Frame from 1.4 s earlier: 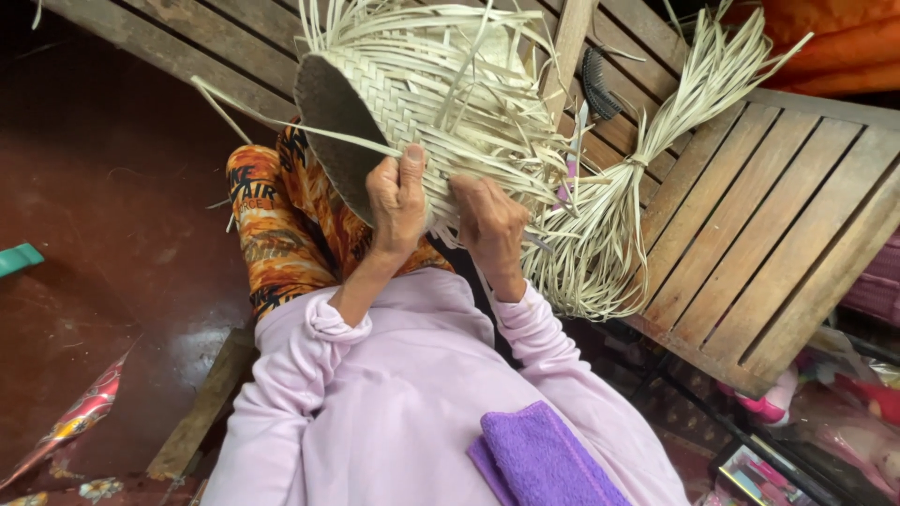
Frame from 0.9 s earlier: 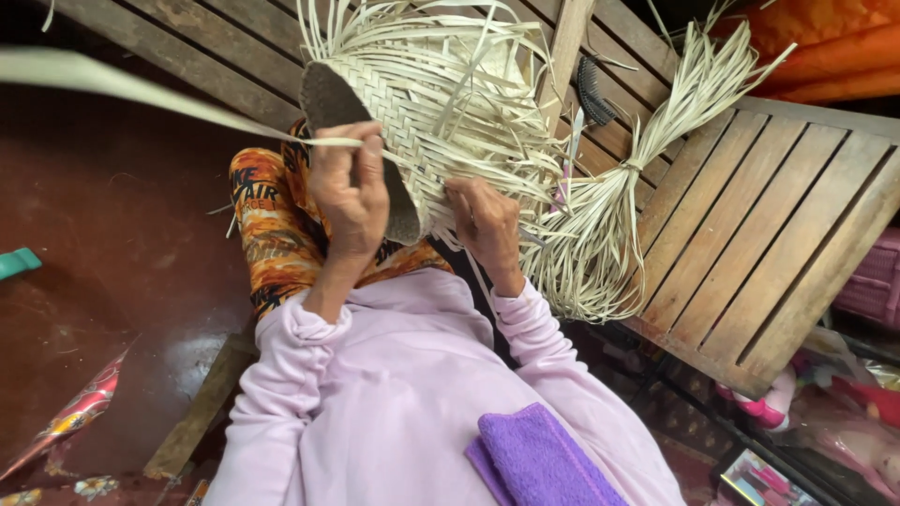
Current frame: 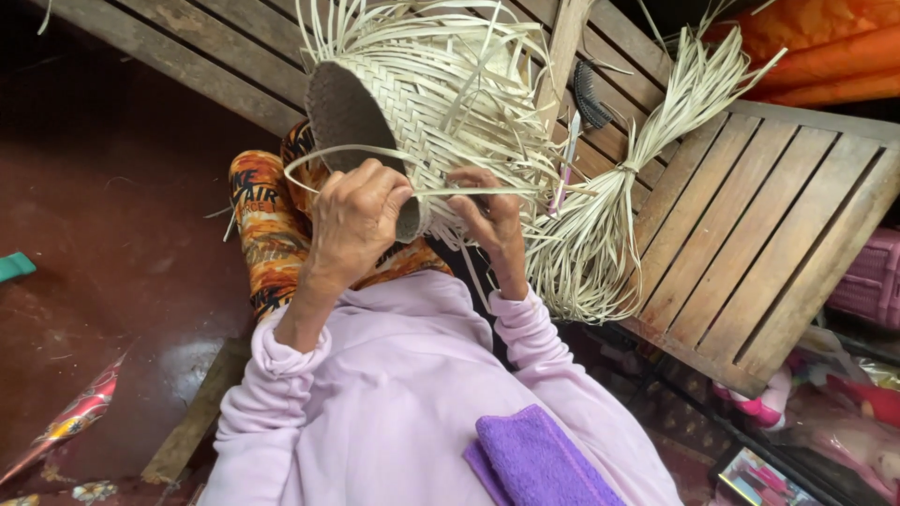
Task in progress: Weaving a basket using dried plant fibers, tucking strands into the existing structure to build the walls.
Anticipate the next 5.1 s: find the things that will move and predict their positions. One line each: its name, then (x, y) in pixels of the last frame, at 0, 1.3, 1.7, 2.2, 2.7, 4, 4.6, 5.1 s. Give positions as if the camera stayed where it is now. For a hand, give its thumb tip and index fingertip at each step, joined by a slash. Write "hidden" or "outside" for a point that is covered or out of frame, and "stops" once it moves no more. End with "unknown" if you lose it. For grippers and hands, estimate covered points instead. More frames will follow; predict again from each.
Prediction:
partly woven straw basket: (425, 117) (431, 108) (427, 92) (424, 105) (420, 100) stops
long dried fiber strand: (323, 152) (273, 150) (270, 146) (280, 144) (277, 142) (295, 144) (308, 154) (262, 146)
thin metal weaving tool: (471, 197) (455, 186) (457, 169) (450, 181) (441, 177) (440, 178) (446, 183) hidden
left hand: (416, 188)/(406, 191) (457, 202)/(437, 193) (441, 162)/(434, 161) (424, 154)/(412, 154) (409, 151)/(405, 152) (416, 148)/(416, 148) (419, 151)/(419, 149) (424, 139)/(407, 140)
right hand: (448, 197)/(447, 175) (460, 180)/(452, 188) (457, 177)/(459, 160) (450, 182)/(449, 173) (446, 180)/(443, 173) (443, 182)/(441, 172) (446, 184)/(443, 176) (448, 174)/(438, 162)

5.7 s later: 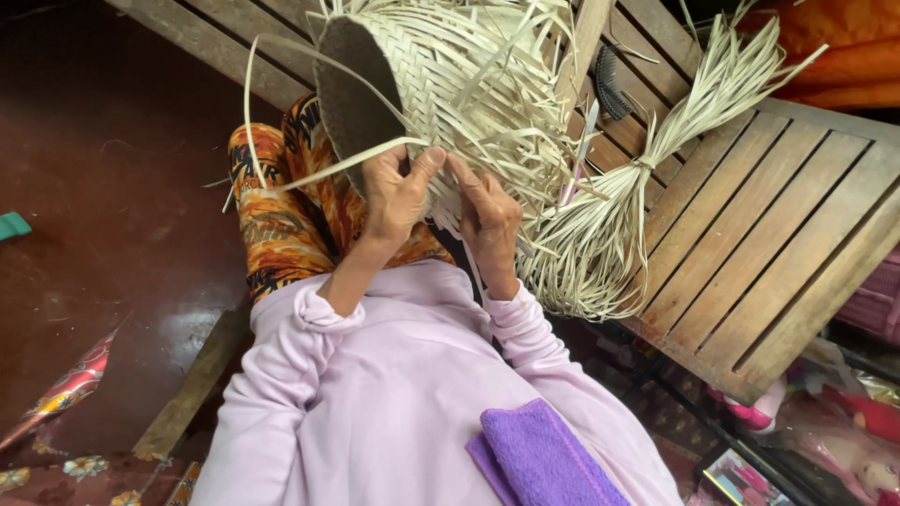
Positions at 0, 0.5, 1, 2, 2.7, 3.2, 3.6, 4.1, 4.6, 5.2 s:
partly woven straw basket: (436, 90) (437, 93) (432, 93) (442, 95) (446, 100) (445, 104) (446, 108) (443, 106) (442, 109) (439, 116)
long dried fiber strand: (249, 126) (279, 97) (314, 102) (414, 159) (444, 184) (445, 150) (431, 157) (411, 155) (426, 166) (415, 180)
thin metal weaving tool: hidden hidden (482, 179) (464, 161) (471, 182) (491, 184) (490, 184) (497, 197) (493, 201) (498, 211)
left hand: (442, 144)/(435, 158) (430, 140)/(423, 162) (440, 146)/(418, 129) (443, 149)/(451, 146) (459, 160)/(454, 158) (449, 155)/(448, 155) (454, 162)/(450, 157) (442, 159)/(441, 155) (444, 168)/(441, 160) (467, 191)/(407, 148)
right hand: (468, 186)/(448, 160) (550, 242)/(536, 221) (466, 174)/(474, 172) (453, 151)/(449, 143) (455, 159)/(464, 174) (474, 181)/(481, 184) (468, 185)/(475, 190) (485, 197)/(493, 204) (483, 198)/(488, 205) (492, 205)/(496, 210)

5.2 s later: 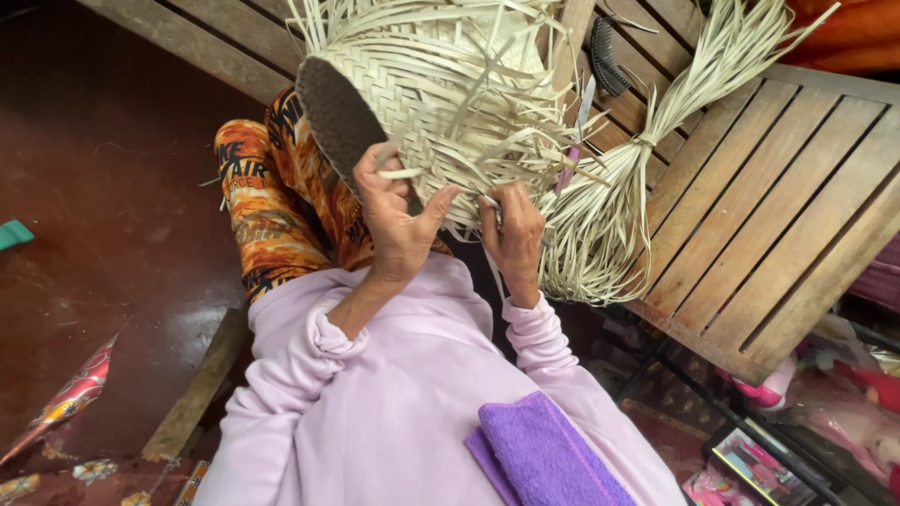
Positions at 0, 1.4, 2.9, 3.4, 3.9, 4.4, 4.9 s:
long dried fiber strand: (401, 174) (417, 148) hidden hidden hidden hidden hidden
long dried fiber strand: hidden hidden hidden hidden (311, 119) (298, 89) (263, 96)
thin metal weaving tool: (489, 202) (494, 188) (519, 208) (580, 227) (575, 237) (569, 246) (542, 227)
left hand: (454, 184)/(390, 143) (445, 163)/(438, 166) (441, 166)/(435, 177) (437, 183)/(430, 177) (434, 153)/(425, 185) (436, 152)/(425, 189) (389, 141)/(388, 131)
right hand: (483, 196)/(488, 201) (468, 182)/(471, 188) (514, 207)/(519, 210) (486, 196)/(481, 195) (502, 199)/(491, 193) (482, 195)/(474, 194) (461, 186)/(454, 183)

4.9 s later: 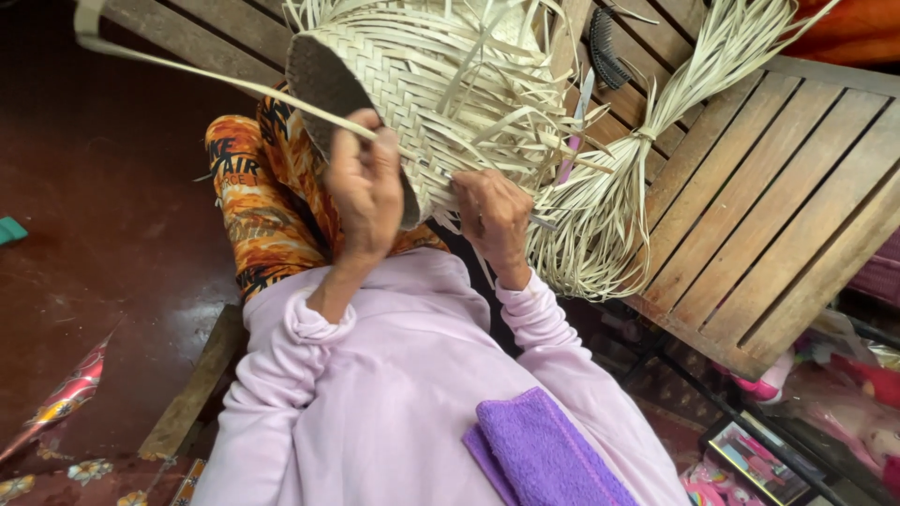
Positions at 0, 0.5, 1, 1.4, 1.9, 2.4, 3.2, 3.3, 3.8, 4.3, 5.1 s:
long dried fiber strand: (253, 87) (456, 172) (369, 155) (371, 165) (346, 167) (310, 176) (303, 159) (302, 159) (303, 152) (311, 139) (320, 138)
thin metal weaving tool: (541, 222) (477, 201) (460, 220) (461, 226) (502, 208) (480, 212) (458, 192) stops
left hand: (384, 134)/(383, 124) (446, 182)/(459, 151) (448, 214)/(452, 209) (458, 231)/(442, 240) (480, 198)/(487, 179) (425, 175)/(429, 173) (414, 171)/(411, 173) (412, 170)/(409, 173) (413, 169)/(410, 173) (416, 164)/(416, 166) (419, 164)/(424, 162)
right hand: (458, 180)/(451, 178) (452, 210)/(461, 162) (473, 208)/(465, 198) (473, 205)/(468, 206) (429, 231)/(440, 241) (472, 208)/(470, 196) (453, 186)/(454, 187) stops

